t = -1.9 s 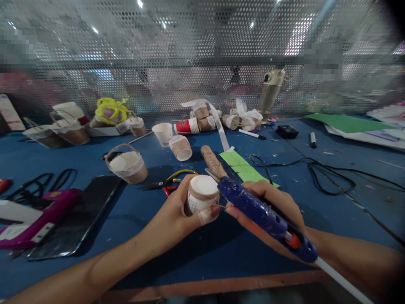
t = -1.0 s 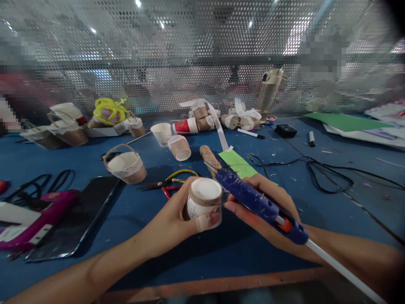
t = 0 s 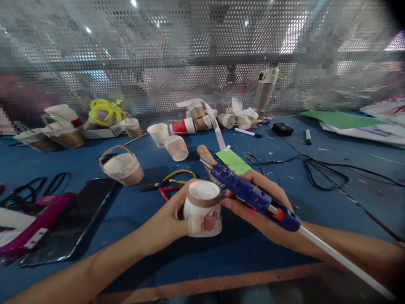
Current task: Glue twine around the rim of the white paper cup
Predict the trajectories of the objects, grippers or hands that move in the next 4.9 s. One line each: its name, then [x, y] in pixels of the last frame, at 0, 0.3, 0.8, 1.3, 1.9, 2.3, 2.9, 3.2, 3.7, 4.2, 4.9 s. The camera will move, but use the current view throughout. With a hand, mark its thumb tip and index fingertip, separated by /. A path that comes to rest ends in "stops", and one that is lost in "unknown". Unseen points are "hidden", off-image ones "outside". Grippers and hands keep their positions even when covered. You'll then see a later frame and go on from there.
white paper cup: [204, 209] [203, 210] [202, 215] [203, 216] [204, 219] [204, 214] [205, 215] [203, 214] [202, 214] stops
blue hot glue gun: [252, 195] [252, 195] [255, 195] [255, 194] [253, 192] [252, 188] [251, 188] [250, 188] [251, 187] stops
left hand: [214, 222]/[213, 189] [211, 223]/[212, 191] [208, 227]/[217, 206] [209, 228]/[220, 207] [212, 232]/[220, 197] [211, 224]/[217, 190] [217, 228]/[217, 195] [212, 221]/[210, 187] [207, 221]/[211, 188] [212, 218]/[215, 190] [210, 220]/[210, 187]

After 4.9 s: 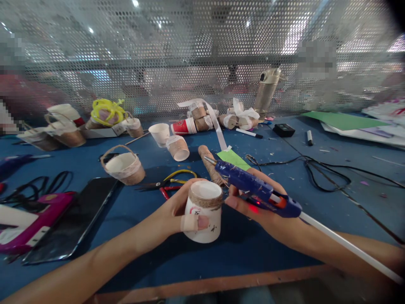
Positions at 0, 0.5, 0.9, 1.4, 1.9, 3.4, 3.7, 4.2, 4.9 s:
white paper cup: [204, 211] [204, 216] [198, 218] [187, 213] [184, 211] [187, 203] stops
blue hot glue gun: [255, 187] [267, 183] [275, 196] [277, 215] [270, 218] [268, 219] [268, 218] [269, 223] [268, 225]
left hand: [211, 221]/[211, 187] [208, 228]/[212, 189] [195, 231]/[208, 188] [179, 225]/[207, 196] [172, 221]/[205, 198] [183, 209]/[195, 174] [183, 209]/[197, 178] [187, 210]/[198, 175] [188, 210]/[198, 176]
right hand: [229, 201]/[237, 194] [237, 191]/[248, 190] [242, 203]/[257, 202] [247, 224]/[256, 218] [247, 227]/[253, 219] [249, 211]/[264, 214] [250, 212]/[265, 214] [248, 209]/[264, 216] [246, 215]/[266, 216]

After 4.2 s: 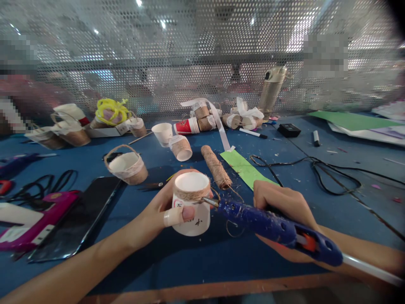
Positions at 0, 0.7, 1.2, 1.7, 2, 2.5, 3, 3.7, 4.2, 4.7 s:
blue hot glue gun: [275, 227] [274, 229] [274, 222] [275, 225] [275, 223] [274, 217] [274, 220] stops
left hand: [190, 213]/[201, 176] [191, 212]/[201, 177] [187, 207]/[201, 176] [190, 205]/[200, 178] [184, 204]/[202, 183] stops

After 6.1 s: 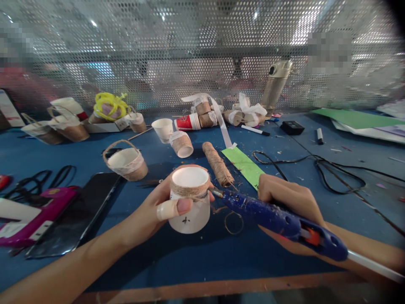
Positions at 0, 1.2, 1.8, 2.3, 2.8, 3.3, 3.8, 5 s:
white paper cup: [190, 199] [191, 199] [198, 199] [206, 199] [205, 200] [206, 203] [208, 206] [207, 207]
blue hot glue gun: [279, 221] [278, 218] [283, 197] [262, 211] [270, 196] [264, 188] [262, 186] [257, 183]
left hand: [186, 204]/[203, 182] [187, 201]/[205, 181] [203, 201]/[207, 179] [217, 204]/[211, 174] [217, 205]/[211, 177] [219, 206]/[212, 180] [221, 212]/[216, 183] [219, 216]/[219, 184]
right hand: [259, 213]/[276, 215] [260, 215]/[280, 215] [252, 198]/[261, 201] [234, 221]/[241, 207] [238, 208]/[244, 199] [234, 205]/[240, 196] [234, 210]/[240, 195] [232, 203]/[240, 192]

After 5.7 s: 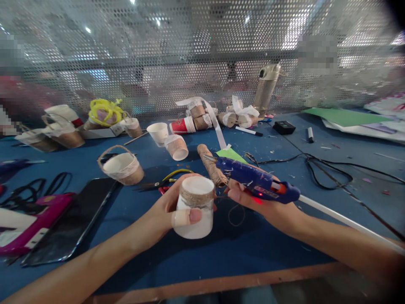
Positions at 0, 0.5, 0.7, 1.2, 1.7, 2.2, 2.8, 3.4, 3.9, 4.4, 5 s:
white paper cup: [195, 207] [191, 207] [185, 203] [182, 201] [184, 199] [184, 198] [187, 196] [184, 198] [184, 200] [186, 201] [198, 203]
blue hot glue gun: [255, 179] [261, 182] [265, 193] [271, 208] [267, 212] [266, 214] [264, 220] [263, 212] [263, 211] [260, 191] [257, 189]
left hand: [204, 214]/[205, 182] [191, 206]/[205, 186] [180, 199]/[199, 179] [172, 193]/[196, 172] [175, 197]/[190, 173] [179, 207]/[191, 173] [191, 206]/[191, 171] [182, 202]/[195, 179] [179, 204]/[192, 180] [183, 205]/[195, 182] [201, 208]/[204, 182]
right hand: [230, 196]/[238, 193] [236, 198]/[246, 189] [236, 204]/[250, 201] [246, 211]/[260, 211] [248, 212]/[261, 210] [250, 211]/[263, 210] [245, 214]/[261, 213] [248, 211]/[261, 208] [247, 213]/[261, 208] [250, 198]/[257, 198] [231, 212]/[234, 198]

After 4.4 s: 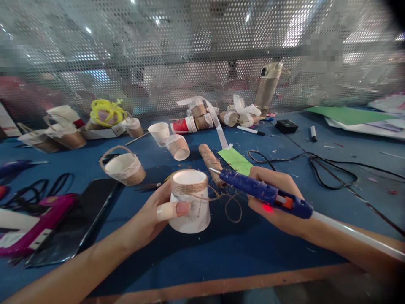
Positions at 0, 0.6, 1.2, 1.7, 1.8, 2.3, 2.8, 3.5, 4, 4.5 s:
white paper cup: [189, 201] [201, 204] [200, 205] [203, 209] [204, 210] [206, 214] [206, 214] [202, 211] [194, 231] [190, 226]
blue hot glue gun: [263, 191] [261, 190] [270, 185] [258, 182] [258, 182] [255, 182] [254, 184] [254, 184] [257, 180] [266, 180]
left hand: [186, 206]/[198, 182] [204, 208]/[207, 182] [212, 211]/[205, 185] [209, 217]/[208, 185] [209, 219]/[209, 185] [207, 226]/[211, 187] [208, 225]/[214, 189] [207, 215]/[209, 186] [182, 240]/[219, 211] [181, 233]/[211, 187]
right hand: [253, 198]/[261, 198] [234, 213]/[237, 198] [238, 204]/[243, 193] [232, 201]/[241, 194] [232, 201]/[240, 195] [231, 204]/[237, 194] [232, 207]/[238, 196] [231, 203]/[238, 195] [234, 198]/[241, 188] [238, 195]/[245, 187]

